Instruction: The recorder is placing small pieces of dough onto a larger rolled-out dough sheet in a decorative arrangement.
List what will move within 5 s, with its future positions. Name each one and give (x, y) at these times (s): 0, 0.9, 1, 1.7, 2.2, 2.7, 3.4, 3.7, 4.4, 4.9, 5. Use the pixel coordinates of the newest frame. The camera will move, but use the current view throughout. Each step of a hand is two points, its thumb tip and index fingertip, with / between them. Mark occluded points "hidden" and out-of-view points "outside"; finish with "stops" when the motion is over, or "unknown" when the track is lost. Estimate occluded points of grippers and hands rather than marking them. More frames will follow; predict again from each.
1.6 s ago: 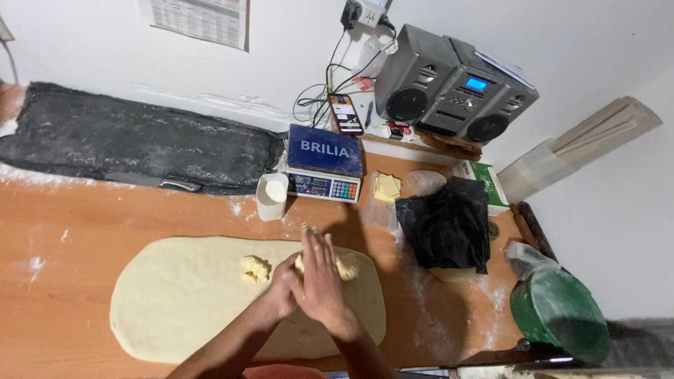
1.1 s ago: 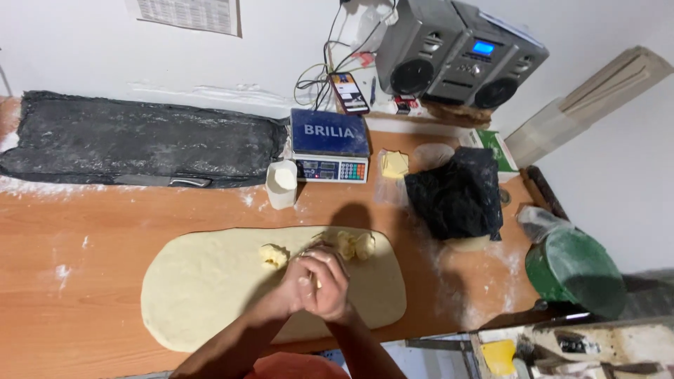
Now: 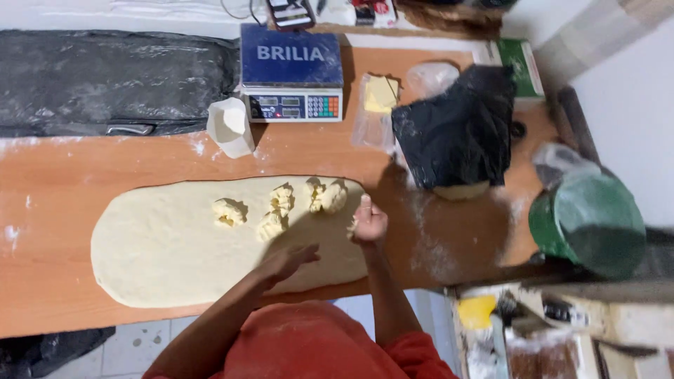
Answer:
soft pale yellow dough lump: (281, 197) (281, 197) (281, 197) (281, 197) (281, 197) (281, 197) (281, 194) (294, 204) (291, 222) (268, 228) (258, 237)
ridged pale yellow dough lump: (314, 194) (299, 212) (298, 214) (280, 235) (252, 238) (285, 242) (356, 242) (348, 247) (357, 234) stops
small pale yellow dough lump: (354, 225) (349, 211) stops
left hand: (311, 242)/(317, 250) (282, 258)/(275, 253) (273, 255)/(268, 250) (256, 217)/(276, 209) (234, 213)/(245, 213) (251, 223)/(293, 244) (296, 215)/(269, 190) (287, 214)/(286, 195) (289, 246)/(268, 204) (240, 226)/(248, 201) (233, 222)/(246, 204)
right hand: (362, 197)/(357, 216) (304, 221)/(297, 200) (309, 226)/(300, 205) (258, 210)/(263, 221) (219, 238)/(221, 216) (266, 218)/(268, 219) (346, 257)/(351, 235) (341, 242)/(344, 226) (322, 193)/(293, 206) (286, 205)/(271, 217) (280, 208)/(261, 228)

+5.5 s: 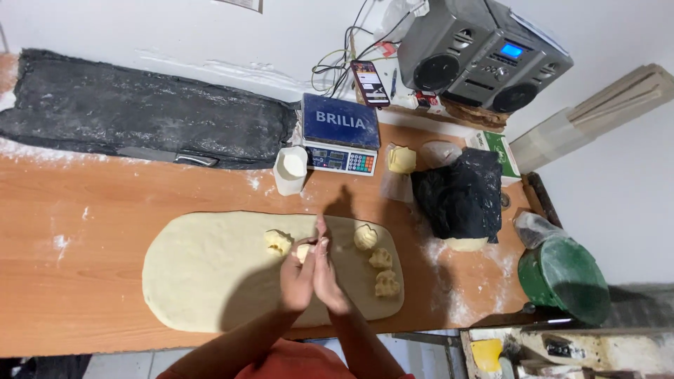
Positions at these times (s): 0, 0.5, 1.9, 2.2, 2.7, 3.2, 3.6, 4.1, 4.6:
ragged pale yellow dough lump: (278, 242) (278, 242) (285, 238) (352, 241) (350, 246) stops
soft pale yellow dough lump: (303, 253) (273, 259) (278, 296) (255, 302) (291, 272) (299, 299) (318, 279) (308, 284) hidden
oblong pale yellow dough lump: (311, 257) (307, 262) (362, 267) stops
left hand: (312, 250)/(318, 240) (279, 242)/(279, 247) (285, 290)/(277, 274) (254, 276)/(257, 285) (260, 256)/(287, 267) (290, 287)/(303, 287) (322, 284)/(322, 277) (316, 285)/(304, 278) (317, 292)/(316, 287)
right hand: (326, 239)/(323, 215) (307, 263)/(312, 231) (294, 248)/(286, 238) (347, 272)/(347, 248) (271, 282)/(281, 256) (296, 270)/(303, 274) (333, 256)/(324, 267) (348, 208)/(351, 198) (316, 260)/(321, 262)

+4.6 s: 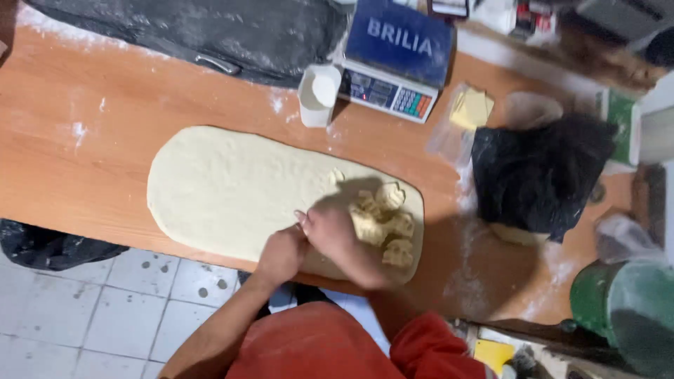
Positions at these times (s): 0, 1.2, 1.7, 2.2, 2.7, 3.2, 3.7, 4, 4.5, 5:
soft pale yellow dough lump: hidden (274, 212) (256, 225) (262, 256) (271, 253) (269, 256) (272, 218) (245, 179) (250, 188) hidden
left hand: (304, 234)/(305, 228) (272, 214)/(274, 207) (254, 234)/(257, 225) (260, 257)/(263, 243) (271, 253)/(263, 245) (271, 261)/(269, 250) (269, 226)/(269, 212) (244, 185)/(242, 179) (252, 182)/(255, 189) (254, 200)/(255, 200)
right hand: (312, 200)/(318, 203) (302, 205)/(315, 176) (329, 185)/(338, 176) (268, 233)/(277, 239) (307, 249)/(320, 253) (304, 261)/(320, 230) (294, 179)/(296, 182) (275, 155)/(285, 127) (305, 140)/(310, 140) (236, 175)/(249, 172)

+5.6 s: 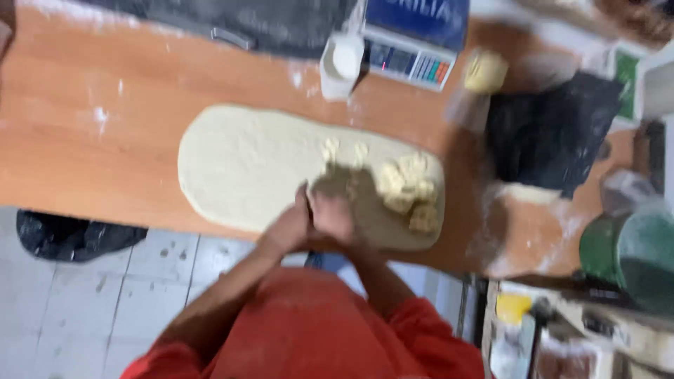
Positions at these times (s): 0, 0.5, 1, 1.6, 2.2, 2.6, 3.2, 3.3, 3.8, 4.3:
soft pale yellow dough lump: hidden (307, 244) (292, 241) hidden hidden hidden hidden hidden hidden hidden
oblong pale yellow dough lump: (398, 201) (398, 201) (398, 201) (398, 201) (398, 201) (402, 199) (314, 212) (305, 216) (266, 191) (261, 183)
left hand: (316, 220)/(298, 186) (302, 248)/(297, 229) (293, 241)/(294, 240) (281, 233)/(278, 225) (324, 250)/(333, 222) (342, 242)/(339, 238) (319, 222)/(311, 213) (307, 229)/(300, 223) (263, 192)/(257, 193) (259, 187)/(253, 184)
right hand: (312, 195)/(317, 190) (319, 214)/(327, 186) (339, 198)/(351, 178) (339, 205)/(334, 205) (374, 220)/(380, 205) (413, 199)/(422, 178) (320, 209)/(323, 199) (297, 196)/(309, 200) (322, 121)/(311, 136) (278, 146)/(285, 144)

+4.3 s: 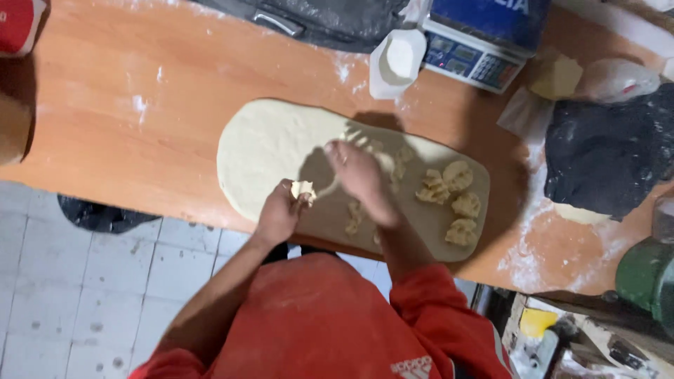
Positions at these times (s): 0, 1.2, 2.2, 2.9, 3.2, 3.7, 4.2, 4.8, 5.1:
oblong pale yellow dough lump: (302, 191) (292, 194) (301, 220) (309, 229) (303, 251) (300, 280) (245, 212) (269, 192) (273, 201)
left hand: (306, 204)/(299, 200) (295, 203)/(289, 194) (292, 252)/(281, 247) (303, 262)/(298, 250) (307, 271)/(300, 267) (299, 274)/(291, 264) (242, 219)/(239, 203) (264, 201)/(266, 195) (269, 204)/(266, 201)
right hand: (327, 160)/(331, 155) (333, 175)/(341, 152) (303, 217)/(311, 218) (309, 234)/(316, 228) (355, 225)/(350, 226) (297, 252)/(303, 254) (280, 174)/(296, 143) (345, 128)/(351, 115) (289, 187)/(302, 173)

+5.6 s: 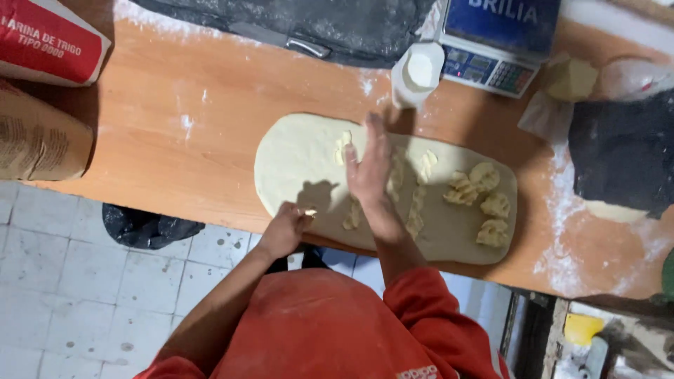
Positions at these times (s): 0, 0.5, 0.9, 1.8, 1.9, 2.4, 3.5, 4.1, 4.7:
oblong pale yellow dough lump: (309, 214) (319, 220) (294, 233) (265, 242) (263, 251) (262, 259) hidden hidden hidden
left hand: (308, 217)/(308, 214) (314, 224)/(305, 201) (295, 236)/(293, 226) (262, 254)/(262, 245) (267, 260)/(265, 246) (266, 265)/(259, 264) (295, 190)/(289, 196) (304, 191)/(282, 154) (337, 172)/(319, 126)
right hand: (352, 142)/(370, 119) (319, 185)/(318, 185) (310, 215)/(321, 192) (273, 238)/(283, 240) (276, 240)/(279, 235) (295, 251)/(304, 246) (288, 170)/(300, 178) (305, 163)/(318, 168) (467, 246)/(489, 239)

